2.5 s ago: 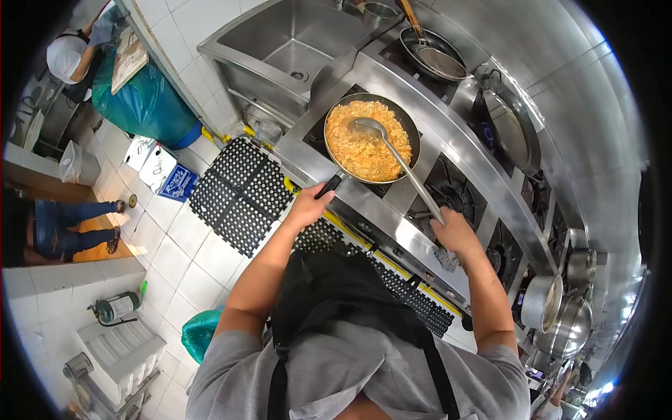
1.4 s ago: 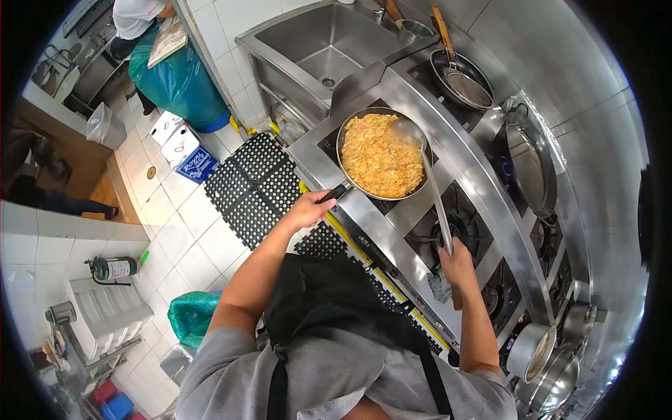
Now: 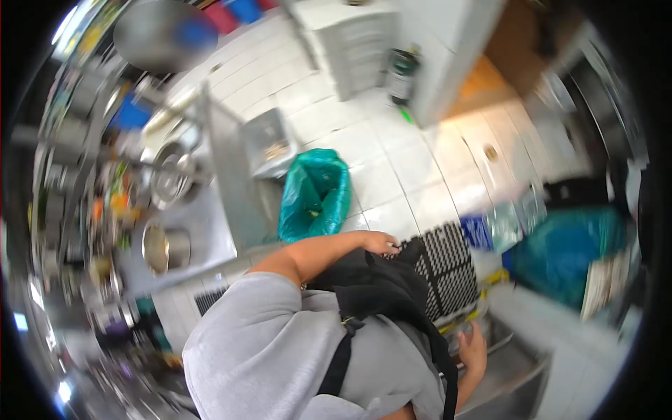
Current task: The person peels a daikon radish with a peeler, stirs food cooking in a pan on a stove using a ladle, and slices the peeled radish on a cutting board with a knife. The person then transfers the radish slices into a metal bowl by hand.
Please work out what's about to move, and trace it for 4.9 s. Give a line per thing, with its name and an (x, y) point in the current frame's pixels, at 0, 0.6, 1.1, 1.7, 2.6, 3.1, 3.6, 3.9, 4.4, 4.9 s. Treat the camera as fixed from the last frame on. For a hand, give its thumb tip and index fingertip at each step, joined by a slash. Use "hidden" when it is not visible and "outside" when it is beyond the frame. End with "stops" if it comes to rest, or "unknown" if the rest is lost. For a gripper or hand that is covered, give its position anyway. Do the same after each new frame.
metal vegetable peeler: hidden (176, 131) (176, 131) (176, 131) (169, 139) (151, 136) (115, 118) (112, 116) (99, 129) (97, 126)
left hand: (392, 254)/(393, 245) (372, 289)/(371, 292) (252, 133)/(251, 137) (150, 111)/(154, 113) (178, 131)/(176, 138) (159, 127)/(160, 130) (117, 119)/(116, 121) (113, 117)/(111, 119) (101, 140)/(102, 142) (86, 163)/(86, 166)
right hand: (460, 336)/(474, 321) (397, 110)/(388, 96) (366, 56)/(360, 51) (276, 14)/(270, 15) (158, 87)/(157, 91) (137, 101)/(136, 105) (122, 112)/(123, 116) (113, 117)/(115, 120) (99, 129)/(100, 131) (97, 127)/(97, 127)

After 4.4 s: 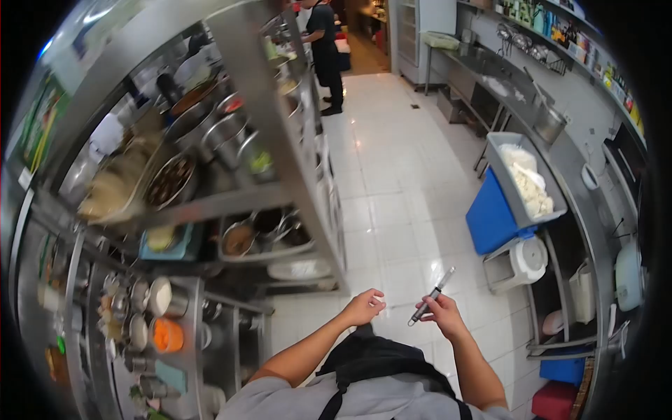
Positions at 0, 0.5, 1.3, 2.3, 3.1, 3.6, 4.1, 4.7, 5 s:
metal vegetable peeler: (432, 296) (486, 184) (344, 81) hidden hidden hidden hidden hidden hidden
left hand: (384, 307)/(383, 297) (380, 152)/(374, 148) (349, 133)/(347, 136) (360, 134)/(360, 137) (407, 139)/(409, 142) (429, 167)/(429, 170) (448, 176)/(449, 174) (472, 382)/(471, 380) (453, 363)/(455, 361)
right hand: (427, 301)/(422, 301) (484, 186)/(483, 185) (345, 82)/(343, 82) (265, 35)/(263, 35) (343, 87)/(346, 94) (366, 132)/(368, 141) (427, 215)/(428, 226) (377, 344)/(374, 347) outside

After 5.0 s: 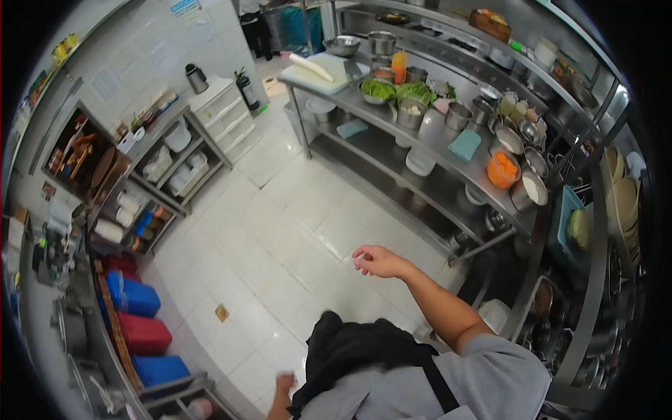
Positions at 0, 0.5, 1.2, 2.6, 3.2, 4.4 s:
metal bowl of green beans: (377, 91) (377, 91) (375, 86) outside hidden hidden
left hand: (292, 366)/(290, 368) (235, 217)/(235, 220) (273, 150)/(273, 153) (331, 37)/(332, 37) (311, 66)/(322, 59) (316, 60)/(321, 55)
right hand: (357, 262)/(355, 257) (361, 141)/(369, 127) (366, 102)/(375, 100) (425, 14)/(437, 8) (347, 70)/(355, 66) (347, 71)/(354, 66)

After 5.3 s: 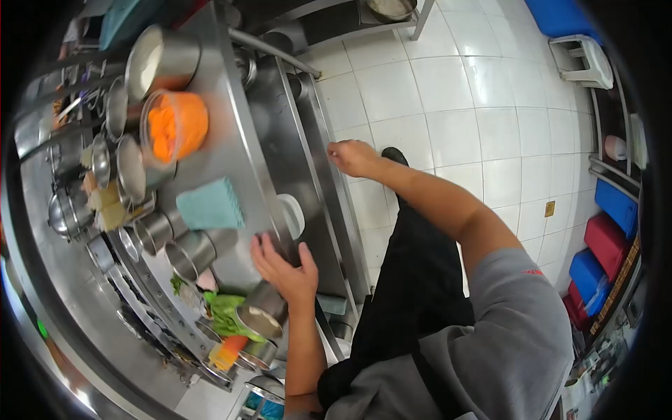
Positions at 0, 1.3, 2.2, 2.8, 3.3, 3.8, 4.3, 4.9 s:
peeled white daikon radish: hidden (312, 394) (312, 394) (316, 397) (318, 389) (329, 393) (325, 396) (321, 392)
steel cleaver knife: hidden (284, 372) (284, 372) (284, 372) (280, 375) (301, 384) (302, 394) (314, 397)
small empty metal bowl: hidden hidden (370, 225) (291, 356) (284, 357) stops
left hand: (306, 247)/(273, 234) (280, 256)/(255, 242) (302, 301)/(281, 296) (320, 405)/(311, 409) (314, 394)/(305, 398) (323, 399)/(314, 400) (310, 397)/(303, 398) (310, 394)/(305, 395)
right hand: (332, 158)/(335, 156) (243, 76)/(241, 68) (365, 241)/(350, 238) (319, 379)/(310, 383) (305, 383)/(293, 383) (316, 401)/(307, 392) (323, 408)/(320, 407) (339, 410)/(333, 410)

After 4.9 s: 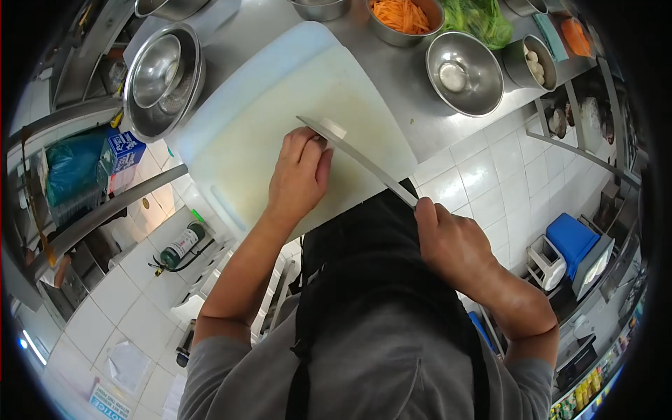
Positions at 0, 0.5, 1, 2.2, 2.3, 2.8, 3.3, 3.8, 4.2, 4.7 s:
peeled white daikon radish: (294, 178) (293, 174) (289, 178) (290, 169) (291, 170) (281, 187) (280, 186) (281, 189) (276, 184) (271, 194)
steel cleaver knife: (362, 161) (337, 139) (326, 130) (308, 118) (334, 134) (326, 149) (333, 149) (308, 128) (290, 118) (318, 130)
left hand: (327, 153)/(325, 142) (318, 146)/(316, 134) (310, 143)/(309, 141) (299, 144)/(295, 141) (299, 149)/(296, 144) (302, 155)/(302, 145) (299, 151)/(300, 141) (294, 148)/(295, 140) (291, 145)/(291, 140) (297, 161)/(294, 154)
right hand: (429, 224)/(428, 215) (410, 200)/(411, 191) (398, 181)/(397, 172) (368, 162)/(367, 150) (394, 181)/(395, 168) (404, 204)/(400, 194) (409, 205)/(405, 196) (382, 176)/(378, 166) (355, 158)/(354, 151) (370, 169)/(378, 160)

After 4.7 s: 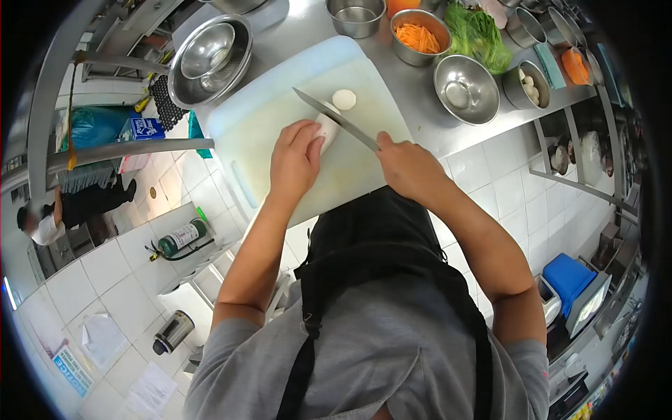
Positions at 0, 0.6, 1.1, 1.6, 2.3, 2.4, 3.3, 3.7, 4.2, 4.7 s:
peeled white daikon radish: (289, 173) (287, 177) (283, 175) (284, 173) (278, 176) (276, 179) (281, 176) (281, 178) (273, 183) (272, 187)
steel cleaver knife: (340, 121) (345, 138) (344, 142) (352, 145) (338, 129) (340, 130) (350, 151) (333, 140) (321, 128) (322, 128)
right hand: (382, 154)/(389, 148) (396, 181)/(405, 180) (406, 192)/(405, 185) (413, 194)/(412, 188) (392, 168)/(391, 161) (388, 165)/(389, 160) (405, 196)/(412, 194) (393, 184)/(392, 179) (377, 172)/(377, 162) (371, 164)/(374, 159)

